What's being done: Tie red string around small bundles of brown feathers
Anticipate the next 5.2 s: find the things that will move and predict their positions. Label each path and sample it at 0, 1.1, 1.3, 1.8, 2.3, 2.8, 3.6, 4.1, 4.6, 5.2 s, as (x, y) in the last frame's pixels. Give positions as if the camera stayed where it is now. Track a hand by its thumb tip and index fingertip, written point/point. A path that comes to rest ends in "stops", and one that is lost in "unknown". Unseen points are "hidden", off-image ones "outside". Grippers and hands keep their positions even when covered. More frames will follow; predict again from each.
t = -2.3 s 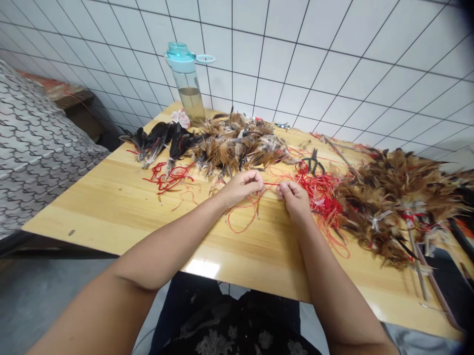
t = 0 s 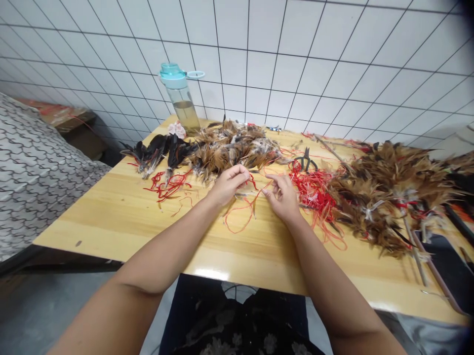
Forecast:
short red string piece: (253, 181) (264, 179) (260, 184) (252, 179) (176, 144) (117, 160) hidden hidden hidden hidden
left hand: (251, 176)/(247, 180) (254, 181)/(255, 182) (258, 186)/(260, 183) (255, 182)/(253, 184) (175, 142)/(175, 144) (120, 164)/(125, 161) (206, 173)/(205, 174) (203, 179)/(203, 181) (256, 182)/(248, 182) (257, 190)/(254, 188)
right hand: (264, 189)/(265, 177) (266, 187)/(269, 199) (263, 192)/(265, 201) (261, 193)/(260, 197) (261, 192)/(259, 188) (255, 196)/(253, 194) (265, 190)/(263, 187) (267, 186)/(265, 188) (256, 191)/(253, 189) (254, 192)/(253, 194)

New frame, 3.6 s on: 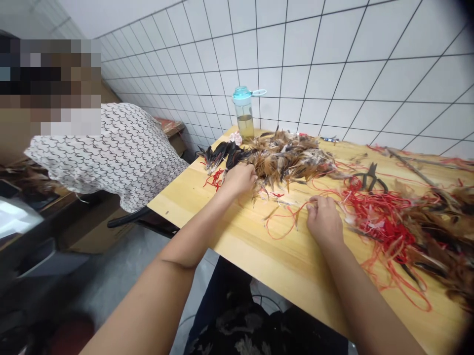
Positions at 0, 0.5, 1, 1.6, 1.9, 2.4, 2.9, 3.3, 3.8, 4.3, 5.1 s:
left hand: (255, 178)/(254, 178) (252, 182)/(251, 185) (304, 194)/(295, 193) (303, 202)/(300, 200) (277, 176)/(280, 176) (298, 198)/(294, 200) (293, 194)/(292, 195) (275, 186)/(283, 184) (288, 194)/(290, 196) (292, 200)/(291, 204) (284, 199)/(285, 200)
right hand: (311, 205)/(309, 201) (314, 201)/(311, 202) (302, 203)/(298, 201) (300, 204)/(298, 206) (301, 202)/(299, 206) (299, 204)/(298, 207) (299, 203)/(296, 209) (307, 199)/(305, 205) (309, 200)/(306, 204) (302, 203)/(298, 207) (307, 201)/(303, 206)

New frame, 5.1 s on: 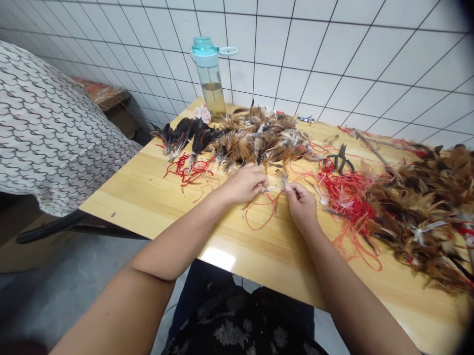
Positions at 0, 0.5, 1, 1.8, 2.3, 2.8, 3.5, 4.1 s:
left hand: (263, 185)/(264, 187) (235, 163)/(240, 165) (245, 168)/(250, 170) (245, 165)/(247, 169) (250, 149)/(240, 152) unknown

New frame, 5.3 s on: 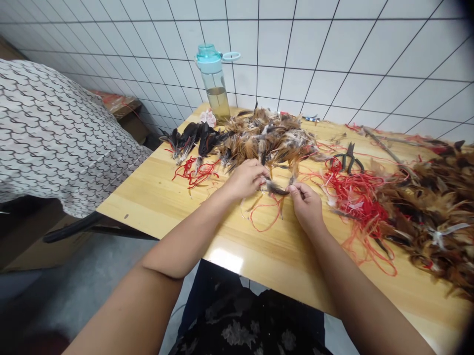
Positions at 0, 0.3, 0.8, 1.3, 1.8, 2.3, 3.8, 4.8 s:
small bundle of brown feathers: (294, 173) (294, 173) (292, 173) (281, 175) (290, 169) (290, 170) (287, 170) (291, 168)
dark gray-brown feather: (276, 187) (277, 185) (275, 168) (277, 167) hidden hidden hidden hidden
left hand: (261, 178)/(268, 177) (263, 179)/(267, 182) (282, 182)/(274, 182) (279, 183)/(274, 183) (261, 173)/(267, 172) (257, 174)/(260, 176) (281, 175)/(271, 178) (270, 172)/(271, 170)
right hand: (291, 187)/(286, 191) (291, 186)/(287, 191) (289, 187)/(284, 191) (282, 191)/(278, 196) (289, 186)/(285, 191) stops

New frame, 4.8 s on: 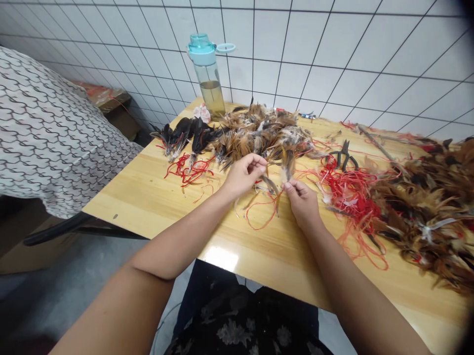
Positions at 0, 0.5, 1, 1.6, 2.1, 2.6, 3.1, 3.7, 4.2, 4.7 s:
curved dark brown feather: hidden hidden hidden hidden hidden (266, 181) (269, 176) (270, 164) stops
left hand: (266, 170)/(267, 168) (266, 183)/(272, 182) (269, 183)/(271, 187) (271, 185)/(270, 185) (273, 178)/(273, 175) (252, 170)/(256, 170) (247, 167)/(252, 169) (277, 181)/(272, 182) (279, 182)/(271, 183) (282, 186)/(273, 185)

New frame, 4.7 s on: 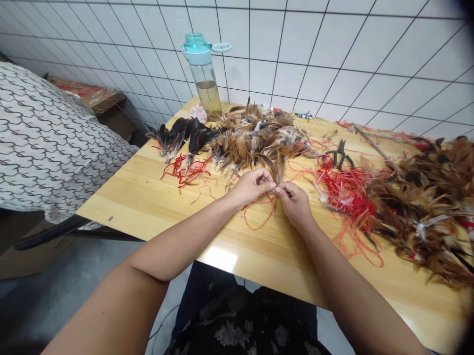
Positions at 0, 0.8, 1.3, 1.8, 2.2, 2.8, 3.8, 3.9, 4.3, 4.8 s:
small bundle of brown feathers: (278, 171) (277, 173) (278, 171) (304, 162) (311, 160) hidden (291, 164) (288, 165) (290, 167) (300, 165)
left hand: (279, 186)/(271, 185) (276, 187)/(269, 188) (279, 184)/(273, 183) (251, 164)/(257, 163) (269, 161)/(262, 160) (253, 156)/(263, 157) (286, 176)/(280, 174) (284, 175)/(281, 173) (284, 175)/(284, 169) (265, 165)/(268, 164)
right hand: (276, 189)/(275, 195) (271, 191)/(272, 194) (276, 189)/(275, 197) (298, 176)/(294, 183) (305, 172)/(300, 180) unknown

